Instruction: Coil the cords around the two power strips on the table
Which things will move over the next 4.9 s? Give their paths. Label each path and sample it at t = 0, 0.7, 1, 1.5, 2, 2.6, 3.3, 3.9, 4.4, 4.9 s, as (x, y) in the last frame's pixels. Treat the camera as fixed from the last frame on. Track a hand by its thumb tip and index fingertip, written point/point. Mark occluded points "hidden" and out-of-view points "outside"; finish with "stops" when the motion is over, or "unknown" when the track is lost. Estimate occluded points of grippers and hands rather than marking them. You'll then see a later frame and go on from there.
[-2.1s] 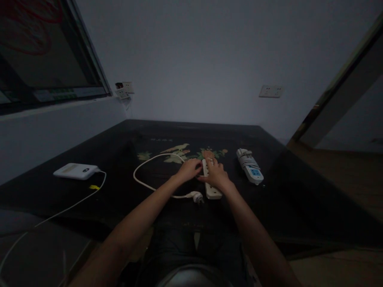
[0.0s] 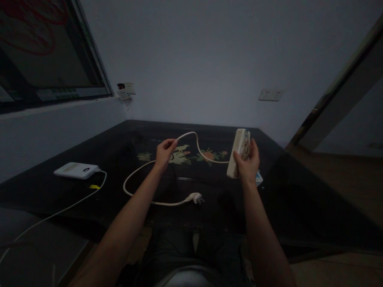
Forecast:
white Philips power strip with cord: (238, 154) (236, 147) (235, 147) (236, 148) (240, 149) (228, 141) (207, 139) (186, 129) (177, 131) (173, 134)
left hand: (177, 142)/(177, 142) (169, 135)/(171, 136) (170, 117)/(174, 121) (190, 112)/(193, 113) (207, 153)/(209, 153) (194, 140)/(197, 125) (213, 149)/(210, 138) (189, 126)/(184, 117) (181, 133)/(174, 117) (167, 127)/(170, 123)
right hand: (235, 152)/(252, 138) (230, 153)/(251, 137) (227, 154)/(247, 138) (228, 154)/(244, 138) (231, 153)/(251, 138) (226, 155)/(238, 130) (233, 152)/(227, 136) (228, 151)/(225, 154) (190, 157)/(194, 160) (192, 163)/(192, 164)

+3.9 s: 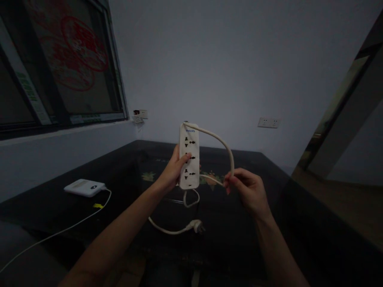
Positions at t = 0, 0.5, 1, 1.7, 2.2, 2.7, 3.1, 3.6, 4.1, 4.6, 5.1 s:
white Philips power strip with cord: (190, 155) (182, 156) (178, 158) (160, 90) (116, 62) (128, 98) (139, 112) (136, 115) (156, 132) (180, 161) (189, 181)
left hand: (192, 153)/(188, 145) (185, 159)/(180, 144) (174, 153)/(176, 148) (159, 88)/(155, 80) unknown
right hand: (226, 177)/(223, 180) (192, 180)/(195, 184) (194, 186)/(194, 188) (224, 175)/(226, 183) (241, 168)/(239, 171) (235, 182)/(238, 180) (259, 129)/(269, 130) (259, 123)/(269, 123) (208, 185)/(207, 183) (210, 210)/(205, 196) (217, 187)/(214, 182)

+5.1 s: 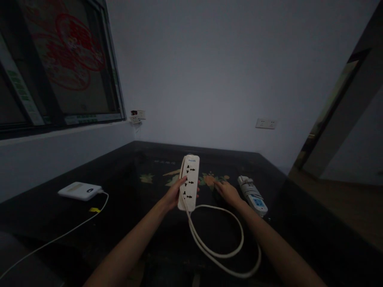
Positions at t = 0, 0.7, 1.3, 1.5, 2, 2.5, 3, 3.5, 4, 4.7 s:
white Philips power strip with cord: (189, 183) (192, 190) (202, 217) (202, 222) (203, 217) (202, 213) (198, 224) (196, 227) (194, 230) (187, 208)
left hand: (187, 177)/(195, 176) (192, 187)/(185, 173) (204, 225)/(189, 194) (209, 235)/(188, 197) (207, 236)/(195, 205) (200, 231)/(197, 204) (203, 232)/(196, 208) (198, 231)/(196, 216) (192, 228)/(195, 215) (190, 224)/(182, 200)
right hand: (218, 188)/(214, 183) (192, 227)/(193, 235) (216, 248)/(205, 231) (220, 249)/(210, 232) (211, 249)/(201, 230) (210, 249)/(199, 230) (212, 250)/(203, 249) (222, 235)/(224, 247) (224, 214)/(227, 228) (212, 233)/(216, 249)

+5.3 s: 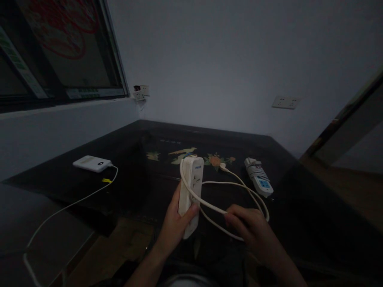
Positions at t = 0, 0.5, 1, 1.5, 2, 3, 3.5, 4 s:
white Philips power strip with cord: (191, 195) (193, 204) (191, 200) (188, 199) (189, 201) (195, 202) (205, 208) (228, 233)
left hand: (196, 202)/(185, 179) (190, 205)/(192, 183) (187, 199)/(192, 182) (184, 203)/(189, 183) (184, 206)/(192, 184) (183, 192)/(210, 201) (190, 195)/(218, 235) (199, 230)/(217, 224)
right hand: (224, 213)/(229, 230) (227, 201)/(236, 217) (225, 189)/(232, 203) (224, 187)/(230, 199) (224, 188)/(232, 201) (221, 190)/(220, 200) (226, 195)/(223, 199) (225, 205)/(228, 205)

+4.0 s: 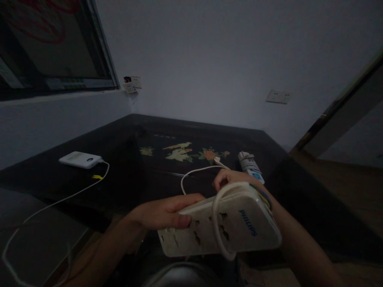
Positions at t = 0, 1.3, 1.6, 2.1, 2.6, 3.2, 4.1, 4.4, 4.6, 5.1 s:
white Philips power strip with cord: (218, 223) (183, 170) (182, 171) (178, 170) (172, 167) (161, 149) (162, 173) (159, 169) (160, 172) (158, 173)
left hand: (189, 221)/(208, 215) (181, 180)/(182, 169) (180, 176)/(182, 170) (174, 172)/(177, 171) (165, 167)/(174, 165) (152, 151)/(167, 150) (150, 178)/(171, 174) (148, 171)/(167, 167) (154, 172)/(169, 167) (156, 176)/(167, 170)
right hand: (217, 197)/(220, 196) (194, 163)/(191, 166) (197, 171)/(191, 176) (201, 185)/(200, 197) (201, 177)/(199, 185) (202, 158)/(197, 155) (222, 168)/(216, 175) (243, 170)/(239, 184) (248, 172)/(246, 184) (244, 182)/(238, 188)

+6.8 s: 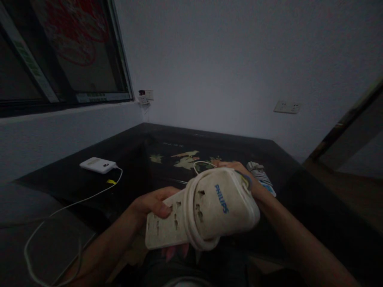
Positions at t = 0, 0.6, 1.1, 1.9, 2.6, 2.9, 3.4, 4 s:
white Philips power strip with cord: (202, 211) (185, 193) (174, 172) (166, 142) (173, 118) (180, 117) (176, 127) (160, 138)
left hand: (166, 211)/(193, 223) (175, 202)/(173, 199) (165, 181)/(168, 174) (156, 157)/(161, 141) (156, 141)/(165, 115) (170, 138)/(171, 115) (172, 146)/(168, 118) (163, 147)/(153, 126)
right hand: (213, 182)/(215, 186) (194, 167)/(195, 169) (190, 166)/(192, 167) (176, 162)/(176, 167) (192, 137)/(187, 143) (202, 138)/(195, 138) (188, 146)/(183, 146) (198, 155)/(200, 167)

